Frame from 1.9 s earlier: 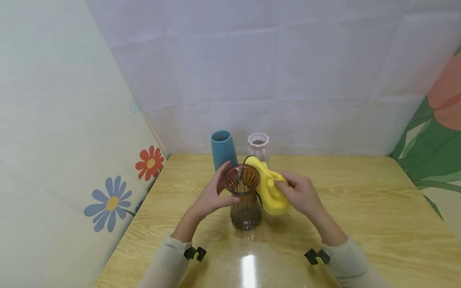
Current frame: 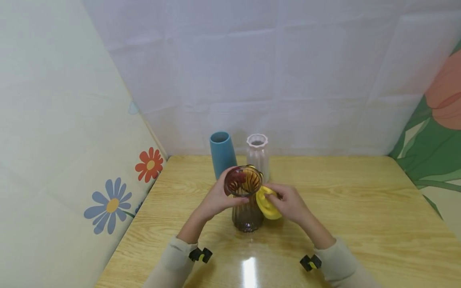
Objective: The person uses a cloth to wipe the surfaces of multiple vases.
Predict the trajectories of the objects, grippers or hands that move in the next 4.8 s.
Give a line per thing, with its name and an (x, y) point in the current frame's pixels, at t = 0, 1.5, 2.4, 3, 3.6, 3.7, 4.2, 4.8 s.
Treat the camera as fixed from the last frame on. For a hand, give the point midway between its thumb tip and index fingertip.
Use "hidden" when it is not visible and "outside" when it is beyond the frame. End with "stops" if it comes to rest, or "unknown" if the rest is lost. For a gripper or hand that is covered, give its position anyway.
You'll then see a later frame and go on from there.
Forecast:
yellow cleaning cloth: (267, 200) (268, 204) (276, 194) (265, 195) (262, 202) (262, 202) (264, 201) (267, 202)
right hand: (255, 192) (259, 207) (270, 183) (255, 184) (250, 199) (249, 200) (253, 208) (257, 215)

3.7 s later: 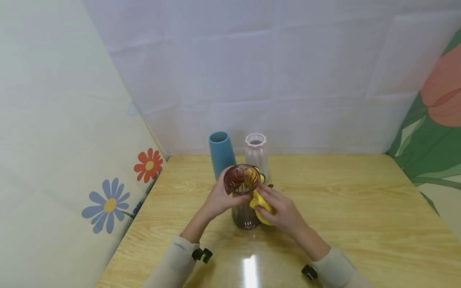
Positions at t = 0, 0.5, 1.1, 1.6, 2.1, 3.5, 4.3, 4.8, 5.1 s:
dark red ribbed glass vase: (244, 198) (245, 198) (245, 198) (245, 197) (252, 195) (268, 186) (276, 180) (282, 177) (283, 175)
yellow cleaning cloth: (261, 201) (263, 200) (266, 201) (276, 206) (279, 203) (300, 194) (312, 186) (323, 182) (331, 183)
left hand: (235, 181) (236, 181) (236, 180) (237, 180) (243, 178) (260, 167) (270, 161) (276, 158) (278, 157)
right hand: (248, 199) (252, 207) (256, 214) (261, 219) (267, 214) (291, 188) (308, 178) (322, 175) (331, 175)

